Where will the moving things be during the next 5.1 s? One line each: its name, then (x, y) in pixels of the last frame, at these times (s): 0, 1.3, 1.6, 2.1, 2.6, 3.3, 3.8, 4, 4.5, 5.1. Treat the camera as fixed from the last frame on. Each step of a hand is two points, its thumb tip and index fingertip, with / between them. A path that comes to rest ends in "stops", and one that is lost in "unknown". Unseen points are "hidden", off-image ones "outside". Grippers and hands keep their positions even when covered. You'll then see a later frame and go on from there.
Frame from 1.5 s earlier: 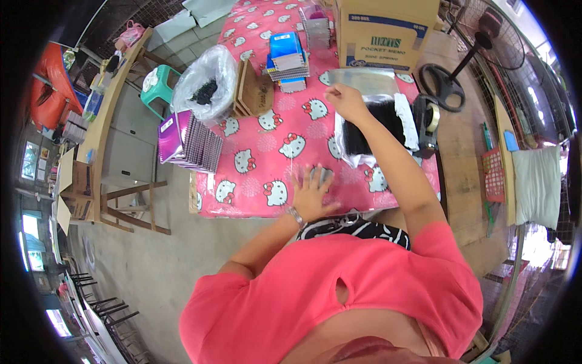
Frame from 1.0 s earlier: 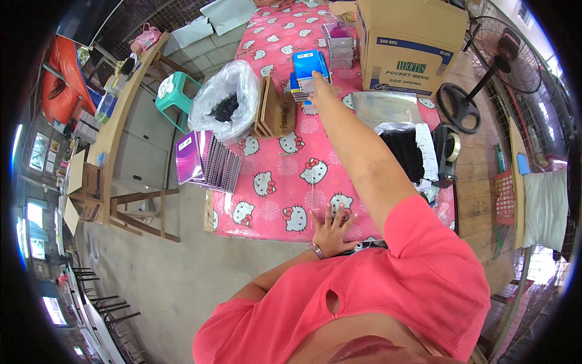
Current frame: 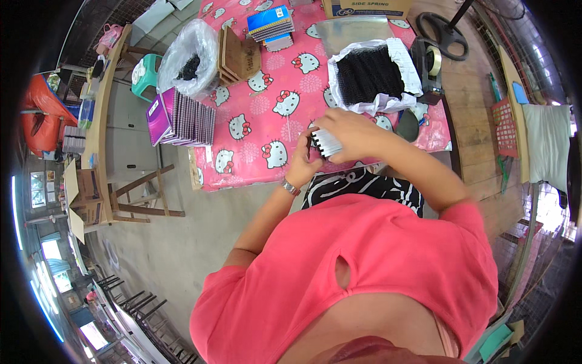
stack of small spiral notebooks: (326, 142) (332, 143) (335, 144) (333, 142) (335, 141) (335, 141) (334, 142) (336, 143) (337, 139) (339, 138)
clear plastic wrapping sheet: hidden (334, 148) (334, 148) (334, 148) (336, 156) (336, 146) (334, 141) (334, 141) (335, 135) (340, 138)
left hand: (322, 162)/(313, 129) (315, 136)/(309, 122) (308, 140)/(300, 133) (314, 143)/(314, 133) (302, 181)/(299, 179) (330, 180)/(331, 160) (349, 184)/(344, 156) (349, 185)/(346, 156) (340, 167)/(344, 152) (325, 144)/(327, 125)
right hand: (340, 162)/(320, 128) (350, 140)/(350, 149) (352, 143)/(362, 147) (354, 142)/(357, 148) (374, 168)/(376, 166) (388, 140)/(375, 140) (321, 123)/(323, 118) (317, 117)/(324, 117) (324, 117)/(316, 111) (338, 147)/(335, 140)

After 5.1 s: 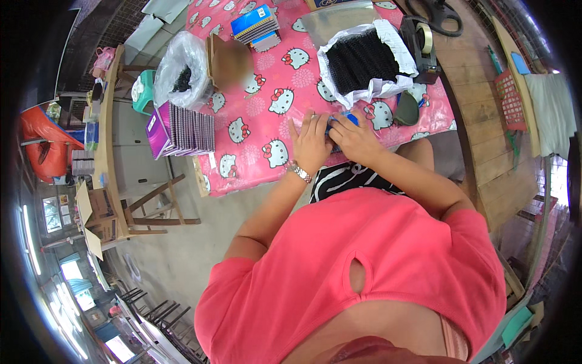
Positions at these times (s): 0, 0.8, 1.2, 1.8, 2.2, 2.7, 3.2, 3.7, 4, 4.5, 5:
stack of small spiral notebooks: (338, 129) (335, 130) (334, 131) (319, 129) (323, 130) (323, 135) (326, 136) (326, 135) (326, 135) (325, 136) (326, 142)
clear plastic wrapping sheet: (338, 129) (336, 131) (335, 131) (321, 129) (324, 130) (323, 135) (323, 137) (321, 138) (323, 137) (319, 138) (320, 141)
left hand: (325, 138)/(324, 118) (330, 139)/(325, 116) (328, 133)/(328, 130) (324, 142)/(322, 140) (331, 146)/(323, 131) (327, 155)/(325, 138) (333, 156)/(327, 142) (302, 165)/(284, 146) (313, 166)/(303, 152) (293, 141)/(292, 138) (334, 173)/(332, 153)
right hand: (338, 139)/(334, 132) (361, 102)/(360, 99) (334, 174)/(336, 150) (352, 149)/(346, 127) (428, 60)/(426, 64) (392, 78)/(387, 80) (334, 143)/(343, 141) (339, 131)/(340, 115) (335, 122)/(333, 113) (334, 123)/(332, 114) (340, 133)/(338, 123)

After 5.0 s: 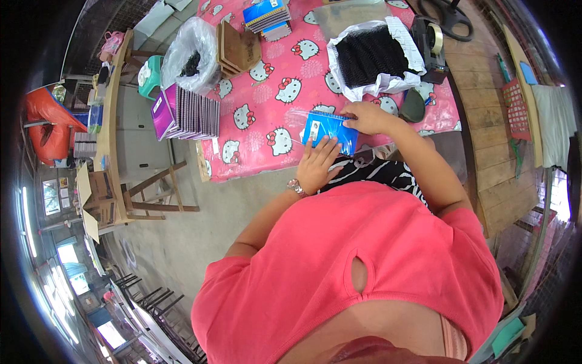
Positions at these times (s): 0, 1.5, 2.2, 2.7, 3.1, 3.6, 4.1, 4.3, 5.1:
left hand: (337, 164)/(337, 144) (338, 151)/(340, 127) (339, 155)/(343, 128) (337, 151)/(342, 128) (333, 138)/(328, 120) (326, 138)/(329, 126) (325, 127)/(322, 120) (322, 130)/(322, 113) (327, 125)/(333, 112)
right hand: (346, 124)/(344, 114) (426, 67)/(431, 63) (400, 79)/(397, 81) (336, 120)/(353, 107) (338, 117)/(332, 110) (334, 136)/(335, 103) (439, 63)/(444, 64) (438, 62)/(438, 65) (335, 114)/(344, 107)

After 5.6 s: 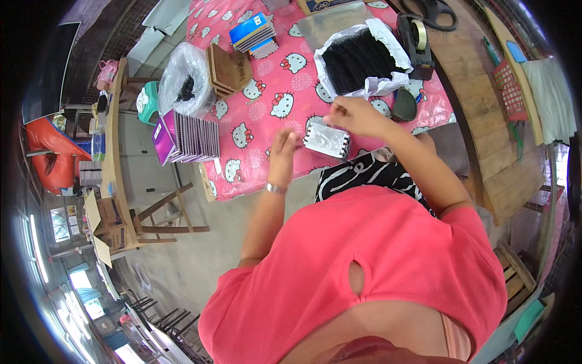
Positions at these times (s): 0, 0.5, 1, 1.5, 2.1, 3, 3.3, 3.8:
stack of small spiral notebooks: (326, 141) (307, 134) (325, 134) stops
clear plastic wrapping sheet: (326, 141) (307, 134) (325, 132) (322, 132) (321, 128) stops
left hand: (298, 139)/(298, 132) (313, 156)/(300, 134) (291, 130)/(292, 117) (297, 152)/(296, 132) (298, 141)/(310, 134) (354, 161)/(345, 132) (351, 158)/(345, 130) (349, 156)/(343, 131)
right hand: (325, 132)/(333, 117) (329, 152)/(319, 108) (344, 100)/(337, 88) (350, 150)/(335, 141) (340, 160)/(325, 145) (430, 66)/(428, 67) (418, 81)/(417, 80) (332, 124)/(344, 116)

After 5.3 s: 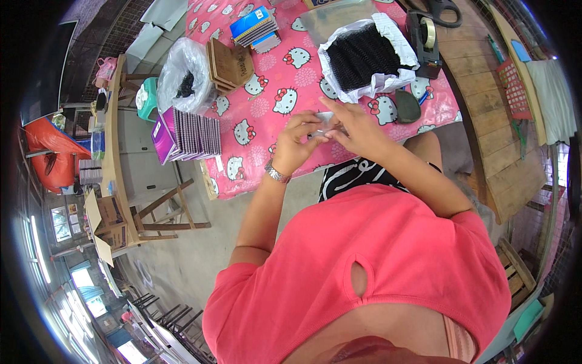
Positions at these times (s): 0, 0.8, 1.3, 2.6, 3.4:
stack of small spiral notebooks: (325, 126) (329, 123) (329, 127) (307, 116) outside
clear plastic wrapping sheet: (325, 126) (328, 123) (329, 127) (307, 116) outside
left hand: (325, 142)/(324, 127) (322, 125)/(320, 111) (325, 116)/(330, 111) (286, 105)/(291, 99) (295, 108)/(285, 105)
right hand: (332, 136)/(323, 99) (435, 55)/(433, 58) (413, 68)/(412, 70) (320, 129)/(323, 97) outside

